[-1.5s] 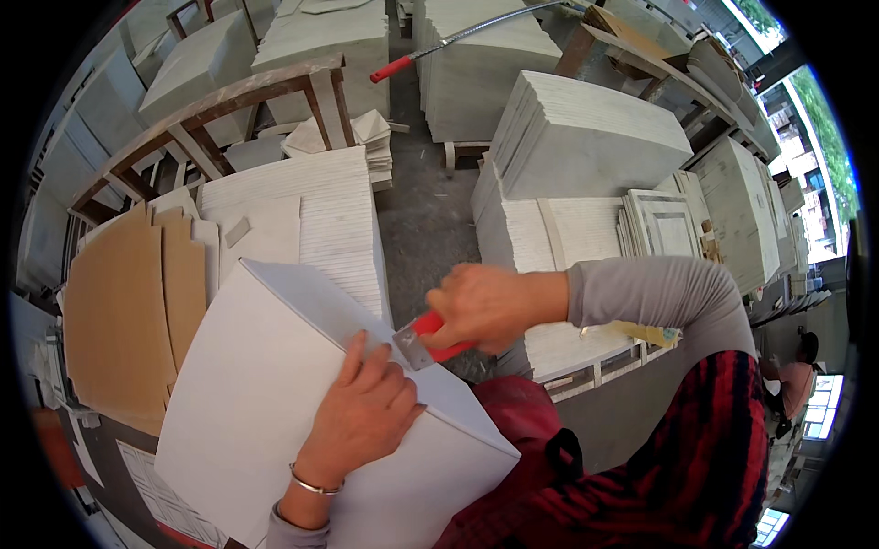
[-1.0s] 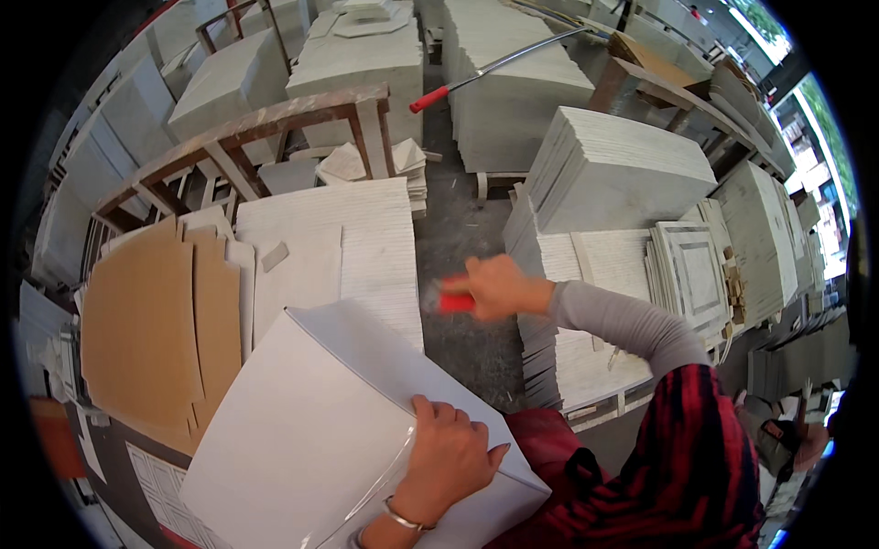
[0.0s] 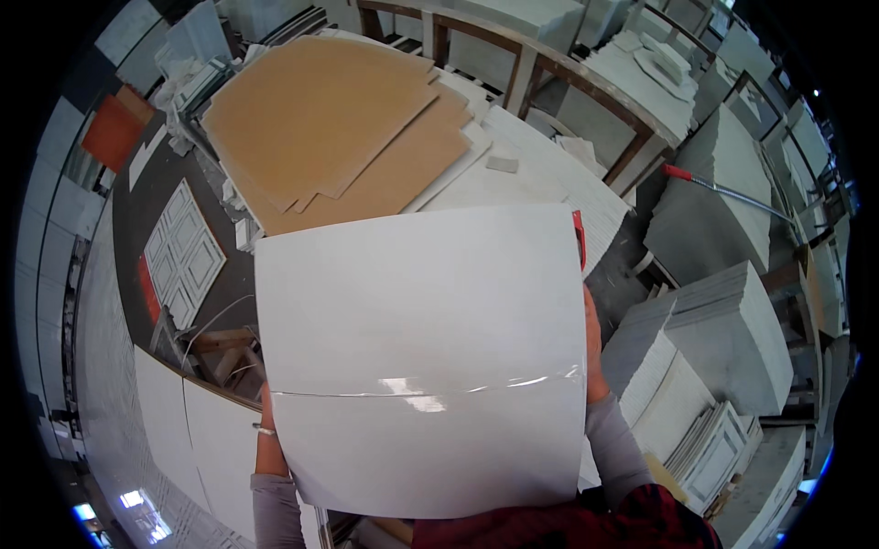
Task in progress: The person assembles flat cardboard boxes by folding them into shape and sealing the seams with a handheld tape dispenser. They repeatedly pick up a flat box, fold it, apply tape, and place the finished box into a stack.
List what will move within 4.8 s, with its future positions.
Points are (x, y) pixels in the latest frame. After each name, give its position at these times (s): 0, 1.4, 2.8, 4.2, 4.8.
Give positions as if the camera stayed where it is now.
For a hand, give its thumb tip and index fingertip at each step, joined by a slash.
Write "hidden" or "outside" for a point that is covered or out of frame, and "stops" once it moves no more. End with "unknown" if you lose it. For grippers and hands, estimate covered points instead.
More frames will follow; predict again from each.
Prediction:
white cardboard box with brown interior: (423, 364) (423, 333) (196, 434) (233, 454) (207, 451)
left hand: (279, 370)/(287, 366) (293, 393)/(292, 356) outside outside (153, 494)/(152, 488)
right hand: (582, 305)/(572, 275) (586, 321)/(574, 290) (276, 47)/outside (412, 374)/(399, 361) (274, 273)/(276, 247)

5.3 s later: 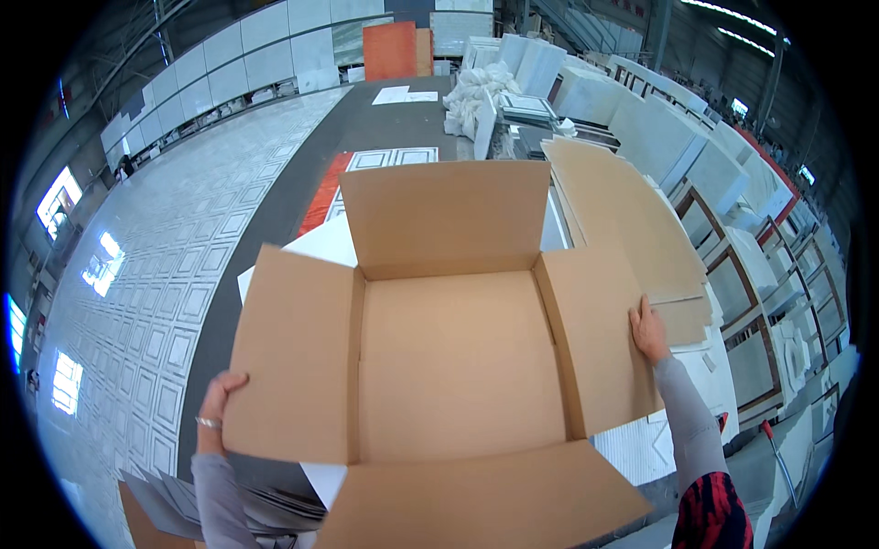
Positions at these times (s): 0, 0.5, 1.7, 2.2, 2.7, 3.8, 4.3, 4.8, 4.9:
white cardboard box with brown interior: (453, 357) (455, 384) hidden outside outside outside outside stops
white cardboard box with brown interior: (313, 247) (313, 247) (313, 247) (313, 247) (313, 247) (313, 247) (313, 247) (386, 402) (385, 399)
left hand: (240, 384)/(250, 378) (285, 453)/(288, 436) unknown
right hand: (630, 309)/(641, 295) (687, 328)/(688, 325) (95, 254)/(102, 251) (121, 430)/(122, 416) (138, 447)/(142, 436) (169, 491)/(149, 475) outside (499, 462)/(502, 444) (523, 437)/(533, 415)

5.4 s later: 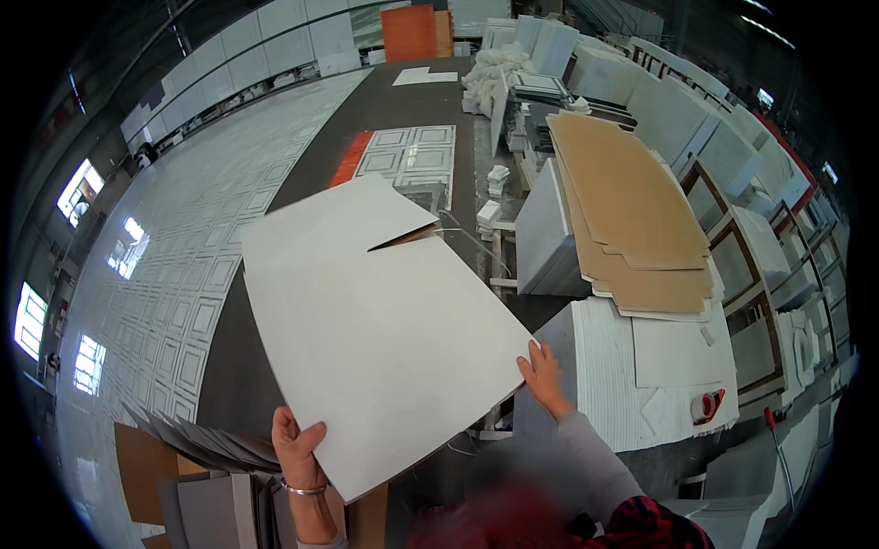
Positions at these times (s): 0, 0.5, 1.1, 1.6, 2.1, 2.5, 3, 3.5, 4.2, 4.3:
white cardboard box with brown interior: (385, 329) (612, 262) (686, 388) (724, 394) (721, 401) (718, 396) (754, 407) (751, 399) (738, 397) (738, 399)
left hand: (320, 422)/(306, 414) (550, 458)/(560, 444) (643, 498)/(650, 467) (722, 419)/(758, 415) (713, 409)/(757, 398) (704, 392)/(741, 377) (703, 412)/(711, 380) (674, 413)/(673, 393) (668, 358)/(670, 343) (672, 363)/(672, 349)
right hand: (518, 362)/(533, 344) (591, 413)/(585, 409) (685, 428)/(725, 390) (716, 456)/(747, 398) (725, 489)/(758, 435) (726, 483)/(752, 433) (783, 494)/(805, 454) (773, 486)/(782, 462) (752, 501)/(762, 478) (756, 499)/(765, 480)

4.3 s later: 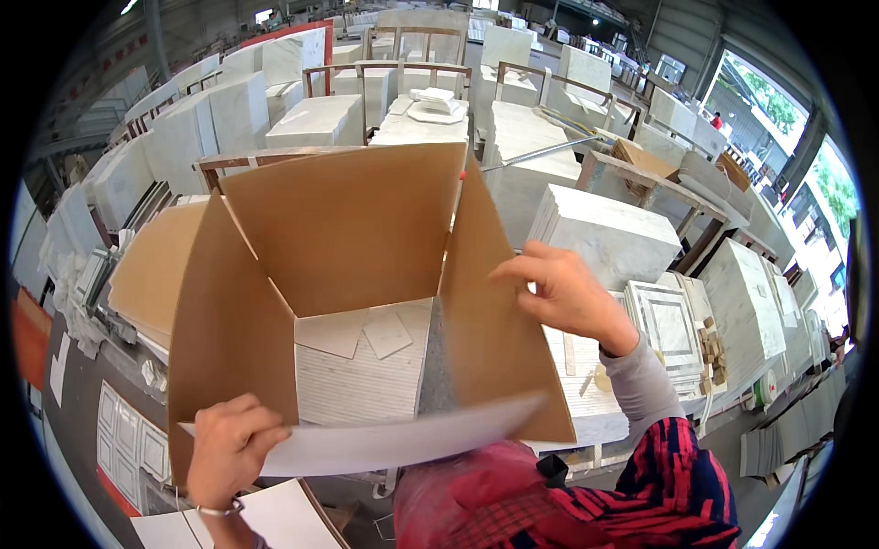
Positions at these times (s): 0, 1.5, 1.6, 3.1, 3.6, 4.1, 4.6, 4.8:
white cardboard box with brown interior: (371, 309) (377, 363) (387, 360) (377, 374) (357, 368) (377, 363) (378, 363) (387, 360)
left hand: (281, 429)/(266, 423) (251, 500)/(227, 472) (310, 490)/(280, 460) (416, 468)/(387, 456) (336, 487)/(327, 480) (278, 438)/(253, 430) (307, 299)/(279, 282) (310, 305)/(281, 293)
right hand: (530, 287)/(509, 272) (430, 378)/(385, 354) (431, 373)/(386, 351) (366, 292)/(371, 255) (335, 274)/(353, 251) (424, 284)/(450, 274) (416, 299)/(441, 290) (419, 303)/(440, 298)

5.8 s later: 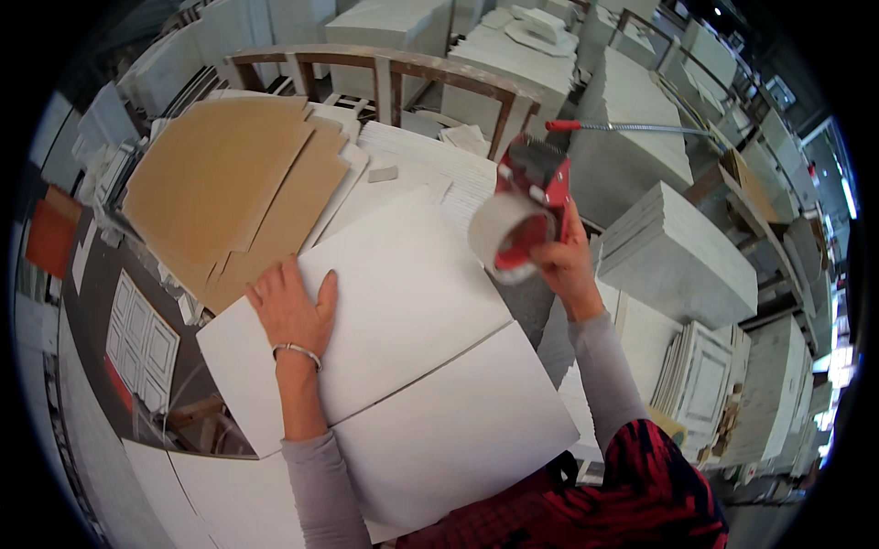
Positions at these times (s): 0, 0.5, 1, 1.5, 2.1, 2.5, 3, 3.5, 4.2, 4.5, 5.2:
red handheld tape dispenser: (522, 209) (406, 387) (363, 402) (354, 396) (335, 412) (329, 413) (337, 422) (321, 456) (564, 324) (541, 324) (490, 334)
white cardboard box with brown interior: (398, 377) (370, 387) (368, 387) (343, 389) (343, 389) (343, 389) (348, 397) (372, 394) (402, 384) stops
left hand: (328, 278)/(289, 256) (310, 305)/(284, 277) (318, 381)/(287, 347) (300, 424)/(325, 420) (225, 444)/(234, 460) (248, 431)/(260, 445) (265, 423)/(250, 407) (319, 291)/(298, 255) (324, 294)/(303, 251) (308, 300)/(287, 257) (275, 297)/(266, 257)
right hand: (530, 248)/(534, 181) (437, 390)/(383, 380) (397, 409)/(333, 397) (391, 402)/(327, 394) (381, 418)/(309, 421) (375, 414)/(303, 417) (383, 421)/(316, 424) (373, 444)/(311, 452) (603, 325)/(556, 327) (577, 327)/(535, 327) (500, 355)/(484, 326)

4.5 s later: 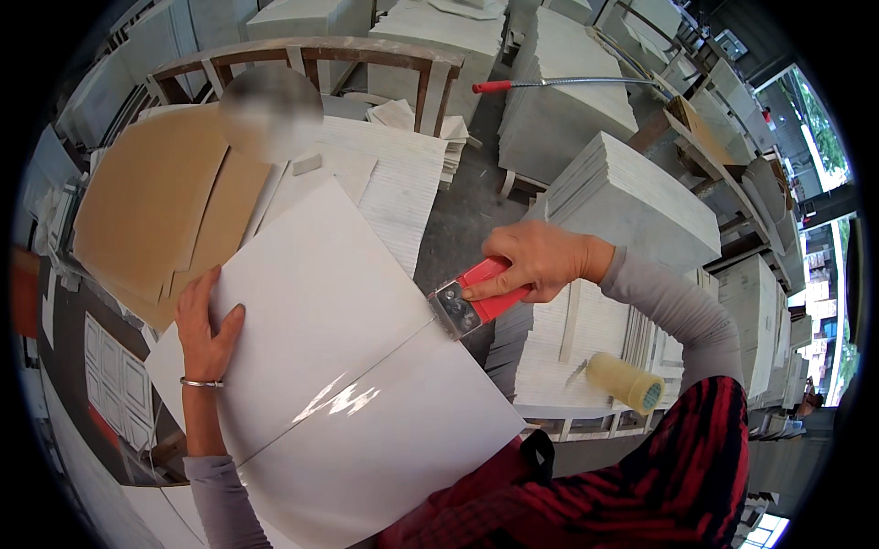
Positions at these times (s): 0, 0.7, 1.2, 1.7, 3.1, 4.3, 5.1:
red handheld tape dispenser: (477, 296) (427, 313) (435, 311) (457, 313) (374, 217) (374, 217) hidden
white cardboard box with brown interior: (336, 377) (338, 375) (421, 340) (390, 329) (289, 400) (297, 358) (307, 332)
left hand: (240, 311)/(215, 271) (211, 313)/(196, 275) (364, 384)/(373, 371) (397, 394)/(397, 373) (195, 465)/(203, 447) (226, 417)/(213, 389) (211, 443)/(211, 423)
right hand: (519, 294)/(468, 301) (445, 333)/(419, 307) (457, 322)/(427, 314) (458, 346)/(451, 341) (373, 301)/(364, 283) (419, 305)/(420, 280) (518, 237)/(534, 231)

